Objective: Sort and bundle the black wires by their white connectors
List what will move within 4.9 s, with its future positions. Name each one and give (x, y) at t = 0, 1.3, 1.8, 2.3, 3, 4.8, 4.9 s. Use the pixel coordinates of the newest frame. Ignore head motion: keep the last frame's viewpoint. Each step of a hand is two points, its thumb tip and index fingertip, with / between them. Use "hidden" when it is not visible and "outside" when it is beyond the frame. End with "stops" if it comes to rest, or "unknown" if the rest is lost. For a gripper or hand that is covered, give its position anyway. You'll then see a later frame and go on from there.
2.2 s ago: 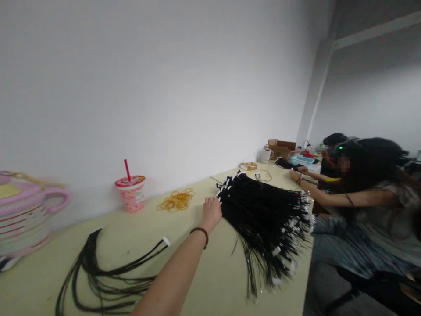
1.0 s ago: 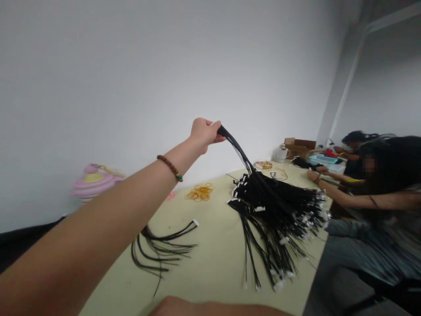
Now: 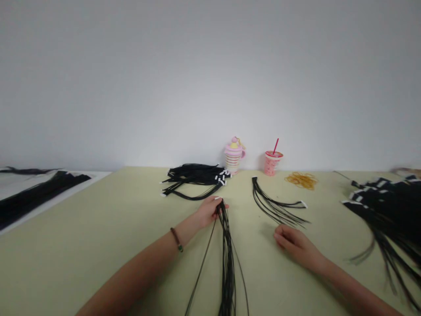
black wire harness with white connectors: (228, 263) (197, 241) (191, 223) (210, 202) (166, 178) (168, 192) (171, 190)
left hand: (222, 198)/(223, 200) (219, 183)/(222, 187) (204, 168)/(205, 176) (208, 165)/(210, 161) (149, 149)/(150, 148) (148, 145)/(151, 147) (145, 144)/(150, 145)
right hand: (273, 235)/(278, 244) (236, 217)/(234, 220) (202, 189)/(205, 178) (207, 185)/(198, 192) (187, 215)/(191, 195) (193, 264)/(198, 248) unknown

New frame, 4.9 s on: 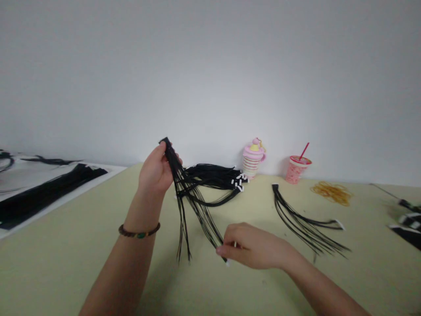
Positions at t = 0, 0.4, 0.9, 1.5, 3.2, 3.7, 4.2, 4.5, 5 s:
black wire harness with white connectors: (191, 197) (208, 203) (246, 174) (237, 155) (217, 193) (235, 199) (237, 194) (235, 199) (210, 199)
left hand: (164, 143)/(170, 145) (169, 137)/(176, 139) (209, 133)/(214, 135) (229, 161)/(227, 166) unknown

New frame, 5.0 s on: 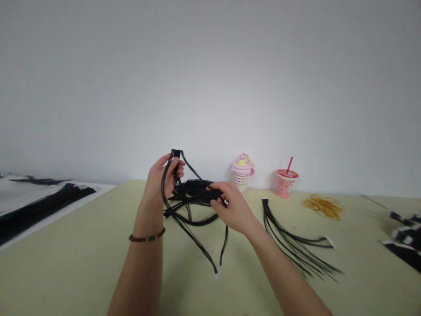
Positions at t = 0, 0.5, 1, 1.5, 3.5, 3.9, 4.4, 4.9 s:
black wire harness with white connectors: (186, 219) (175, 223) (227, 211) (210, 241) (192, 246) (214, 240) (232, 215) (221, 227)
left hand: (181, 161)/(179, 157) (148, 156)/(150, 156) (202, 169)/(203, 174) (232, 195)/(229, 203) (187, 178)/(208, 211) (225, 207)/(217, 211) (217, 192)/(213, 192) (194, 181)/(223, 172)
right hand: (213, 203)/(209, 186) (224, 274)/(221, 279) (314, 196)/(293, 216) (239, 201)/(231, 212) (242, 187)/(242, 205) (222, 206)/(225, 211) (258, 177)/(247, 184) (240, 186)/(233, 197)

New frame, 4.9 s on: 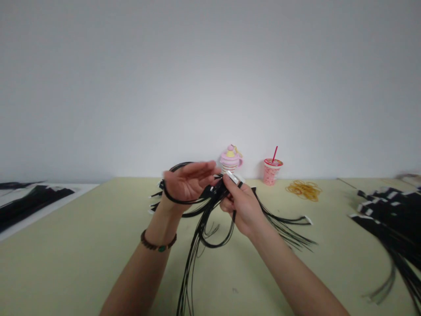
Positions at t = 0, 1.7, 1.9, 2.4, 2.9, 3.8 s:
black wire harness with white connectors: (205, 215) (182, 226) (182, 228) (181, 234) (195, 246) (215, 263)
left hand: (174, 172)/(204, 162) (200, 189)/(207, 188) (199, 192)/(204, 193) (199, 197)/(196, 202) unknown
right hand: (224, 176)/(218, 187) (207, 199)/(207, 212) (220, 218)/(221, 220) (240, 240)/(233, 229) (249, 231)/(244, 219) (267, 215)/(270, 225)

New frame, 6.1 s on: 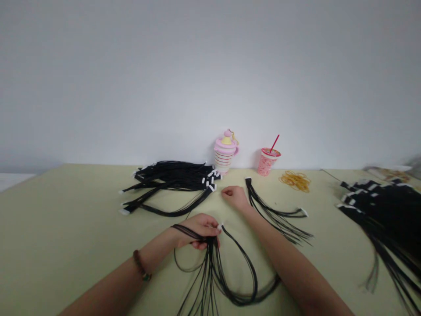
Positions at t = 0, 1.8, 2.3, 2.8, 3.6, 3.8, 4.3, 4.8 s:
black wire harness with white connectors: (214, 268) (221, 255) (229, 255) (224, 266) (227, 276) (239, 276) (259, 259) (261, 279)
left hand: (224, 232)/(219, 236) (216, 215)/(216, 214) (207, 198)/(212, 199) unknown
right hand: (223, 193)/(220, 193) (240, 253)/(240, 248) (273, 286)/(256, 245) (232, 285)/(232, 268) (228, 284)/(226, 249) (234, 278)/(239, 273) (295, 272)/(294, 271) (305, 289)/(306, 283)

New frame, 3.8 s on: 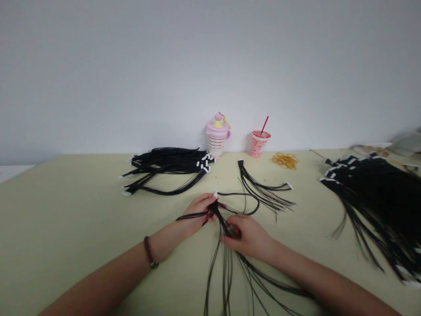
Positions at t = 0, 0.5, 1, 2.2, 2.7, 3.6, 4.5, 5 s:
black wire harness with white connectors: (229, 235) (245, 221) (245, 232) (247, 232) (254, 252) (236, 241) (239, 242) (236, 244)
left hand: (219, 197)/(219, 200) (222, 205)/(220, 209) (227, 208)/(224, 214) (226, 204)/(222, 209) (234, 214)/(230, 217) (230, 218)/(230, 223) (227, 221)/(230, 226) (229, 219)/(226, 229)
right hand: (226, 237)/(230, 233) (274, 228)/(274, 227) (275, 231)/(279, 230) (288, 263)/(276, 261) (294, 275)/(297, 288) (232, 231)/(233, 245) (236, 232)/(234, 247) (243, 236)/(238, 231)

